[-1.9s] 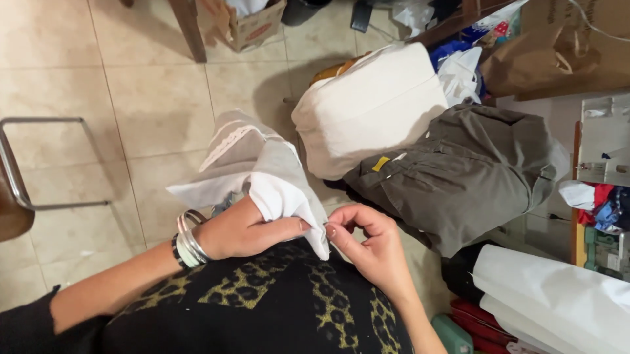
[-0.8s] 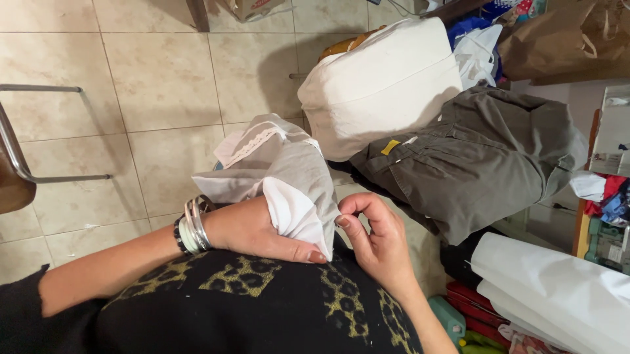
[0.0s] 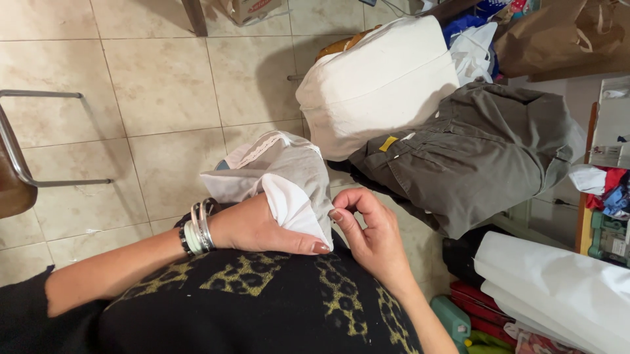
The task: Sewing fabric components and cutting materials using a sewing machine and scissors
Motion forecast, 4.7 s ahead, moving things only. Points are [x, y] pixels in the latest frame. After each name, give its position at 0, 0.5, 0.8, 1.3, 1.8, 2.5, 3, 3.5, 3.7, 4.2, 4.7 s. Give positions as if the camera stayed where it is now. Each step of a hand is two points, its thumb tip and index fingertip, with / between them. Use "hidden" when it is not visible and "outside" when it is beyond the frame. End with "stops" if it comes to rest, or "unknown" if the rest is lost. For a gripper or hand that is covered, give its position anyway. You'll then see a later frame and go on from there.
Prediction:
grey and white lace-trimmed fabric: [283, 179] [283, 178] [284, 178] [286, 176] [286, 164] [302, 161] [295, 154] [341, 137] [366, 128] [375, 59] outside
left hand: [324, 246]/[308, 249] [317, 239]/[306, 242] [314, 236]/[308, 241] [318, 241]/[315, 242] [324, 210]/[296, 228] [341, 217]/[327, 224] [325, 244]/[325, 220] [338, 112]/[333, 115] [367, 121]/[358, 129] [384, 96]/[396, 96] outside
right hand: [335, 209]/[337, 208] [337, 212]/[339, 211] [338, 209]/[340, 209] [338, 205]/[338, 204] [337, 199]/[337, 199] [338, 194]/[339, 193] [342, 190]/[291, 155] [319, 222]/[307, 190] [393, 135]/[382, 131] [446, 40]/[433, 43] outside

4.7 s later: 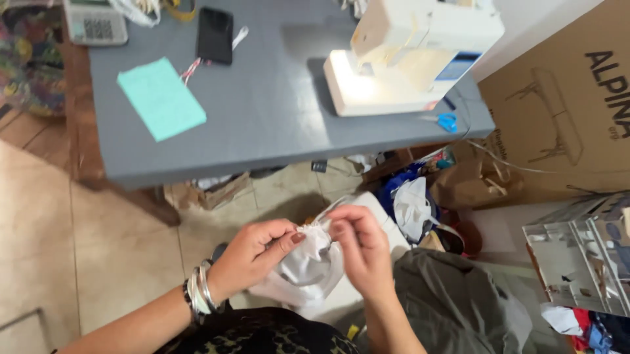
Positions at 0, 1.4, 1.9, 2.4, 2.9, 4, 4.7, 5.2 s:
grey and white lace-trimmed fabric: [305, 265] [374, 113] [335, 187] [312, 124] [299, 85] [283, 64] stops
left hand: [302, 237]/[295, 254] [359, 140]/[359, 142] [264, 216]/[262, 206] [330, 24]/[321, 20] [342, 32]/[329, 21] [362, 93]/[367, 65] [368, 88]/[360, 65] [366, 87]/[360, 64]
right hand: [339, 224]/[331, 218] [396, 78]/[394, 85] [415, 169]/[413, 173] [376, 141]/[374, 146] [364, 115]/[361, 130] [376, 101]/[365, 91] [386, 62]/[379, 65] [385, 60]/[381, 62]

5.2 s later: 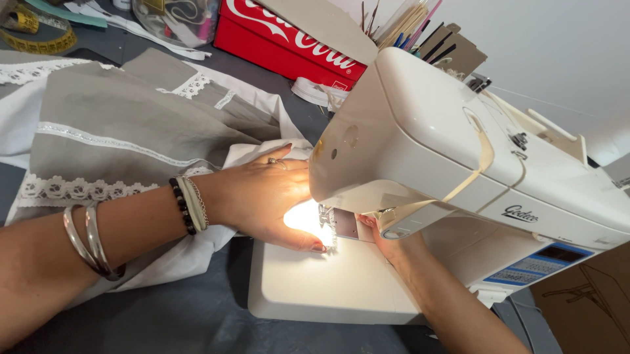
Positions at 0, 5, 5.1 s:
grey and white lace-trimmed fabric: [138, 143] [121, 162] [120, 163]
left hand: [328, 251]/[331, 196] [298, 304]/[285, 275] [296, 306]/[290, 276]
right hand: [381, 202]/[374, 204] outside [599, 225]/[620, 196]

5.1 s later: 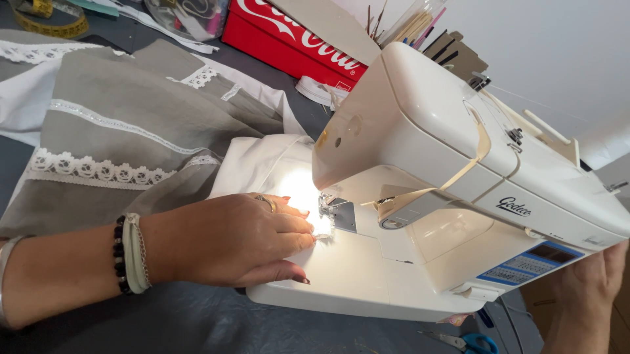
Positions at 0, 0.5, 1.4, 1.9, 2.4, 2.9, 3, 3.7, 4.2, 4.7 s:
grey and white lace-trimmed fabric: [143, 136] [142, 136] [143, 141] [143, 141] [140, 128] [145, 127] [144, 125] [149, 118] stops
left hand: [301, 281]/[295, 254] [301, 282]/[285, 253] [305, 275]/[288, 248] [302, 268]/[298, 231] [263, 213]/[271, 220] [272, 213]/[275, 211] [277, 213]/[272, 215] [275, 200]/[263, 210] [276, 202]/[266, 205] [275, 205]/[271, 206]
right hand: [590, 224]/[610, 197] [618, 247]/[617, 210] [629, 255]/[601, 249] [619, 256]/[588, 249] [523, 298]/[502, 276] [317, 264]/[316, 215] [319, 266]/[314, 219] [326, 259]/[317, 223] stops

